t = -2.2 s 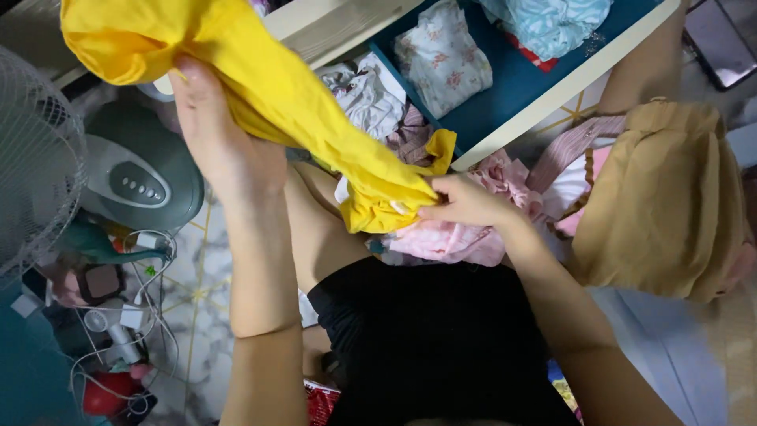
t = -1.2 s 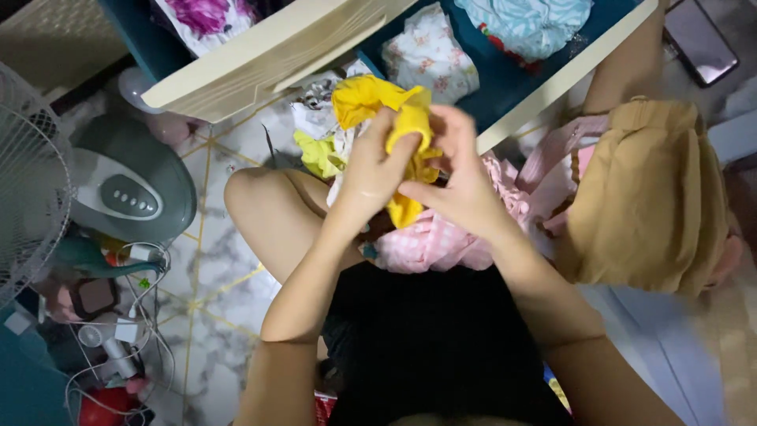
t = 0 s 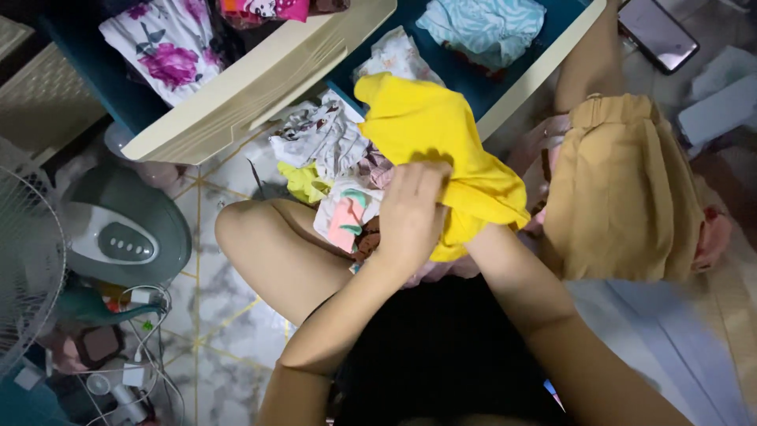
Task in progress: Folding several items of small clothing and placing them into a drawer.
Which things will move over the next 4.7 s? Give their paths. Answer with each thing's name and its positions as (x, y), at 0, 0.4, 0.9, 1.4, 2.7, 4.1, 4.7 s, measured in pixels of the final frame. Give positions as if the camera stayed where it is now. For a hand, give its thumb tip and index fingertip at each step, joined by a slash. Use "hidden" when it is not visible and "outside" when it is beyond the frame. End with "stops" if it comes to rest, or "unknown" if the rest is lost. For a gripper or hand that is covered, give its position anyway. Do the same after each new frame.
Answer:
small yellow pants: (444, 148) (438, 172) (365, 197) (369, 126) (434, 166) (396, 106) (401, 132)
left hand: (446, 202)/(442, 163) (476, 252)/(495, 231) (263, 142)/(263, 135) (283, 132)/(303, 118) (459, 277)/(469, 269) (398, 201)/(388, 115) (337, 151)/(323, 140)
right hand: (458, 143)/(436, 130) (441, 161)/(423, 147) (415, 251)/(396, 219) (550, 120)/(575, 122) (398, 184)/(393, 163) (403, 143)/(423, 112) (486, 119)/(482, 92)

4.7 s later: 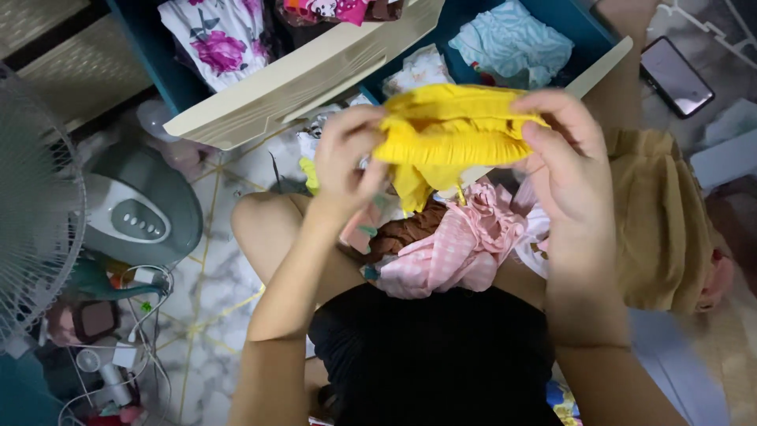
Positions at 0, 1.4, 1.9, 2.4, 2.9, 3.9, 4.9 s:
small yellow pants: (452, 136) (462, 162) (435, 150) (433, 177) (418, 161) (396, 194) (403, 205)
left hand: (388, 147)/(378, 134) (341, 173)/(306, 145) (375, 118)/(365, 102) (451, 151)/(434, 117) (413, 122)/(404, 89) (275, 151)/(253, 137) (312, 202)/(290, 186)
right hand: (533, 134)/(533, 107) (620, 148)/(615, 131) (487, 99)/(513, 58) (449, 156)/(478, 90) (473, 146)/(475, 137) (483, 179)/(488, 170) (488, 195)/(505, 168)

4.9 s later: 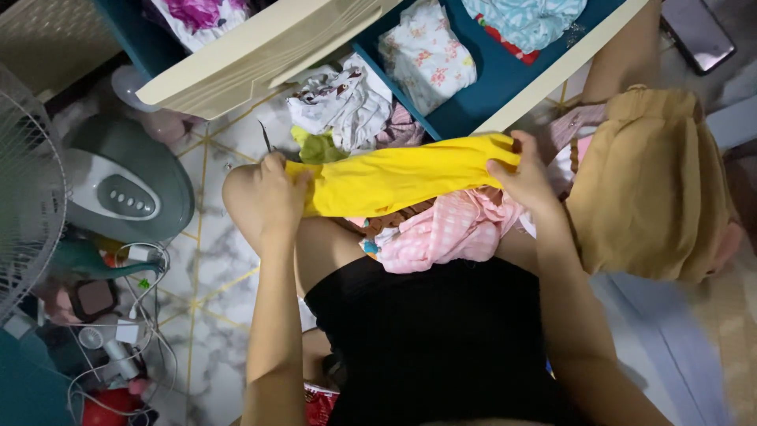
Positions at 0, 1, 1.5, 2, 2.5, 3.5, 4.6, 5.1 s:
small yellow pants: (402, 175) (449, 161) (442, 164) (379, 168) (392, 173) (401, 174) (422, 174) (435, 172)
left hand: (306, 174)/(281, 157) (360, 177)/(334, 145) (426, 206)/(430, 194) (385, 150)/(428, 153) (436, 183)/(415, 150) (341, 177)/(318, 166) (384, 182)/(375, 176) (436, 202)/(436, 193)
right hand: (493, 163)/(513, 134) (552, 152)/(564, 132) (563, 147)/(566, 131) (429, 188)/(422, 163) (514, 164)/(529, 142) (451, 174)/(455, 164) (453, 175)/(448, 162) (465, 167)/(453, 159)

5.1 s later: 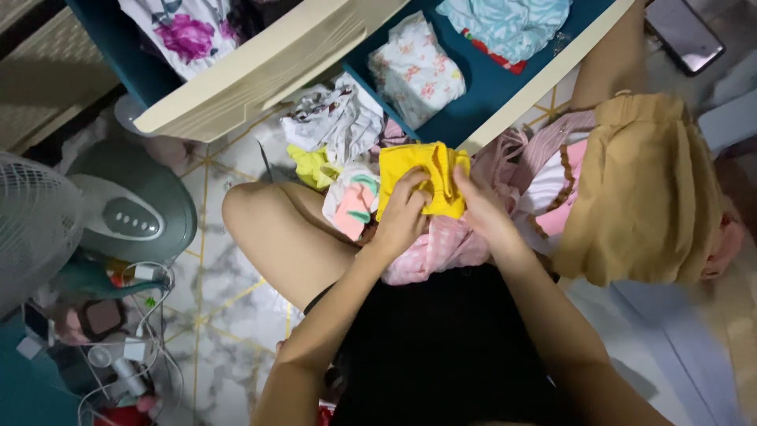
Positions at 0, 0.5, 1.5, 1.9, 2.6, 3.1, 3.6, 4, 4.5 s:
small yellow pants: (426, 178) (423, 176) outside outside outside stops
left hand: (428, 207)/(427, 198) (384, 174)/(363, 146) unknown
right hand: (456, 171)/(445, 164) (447, 174)/(448, 153) outside outside (481, 226)/(501, 113) (477, 256)/(488, 128) (474, 260)/(482, 130) stops

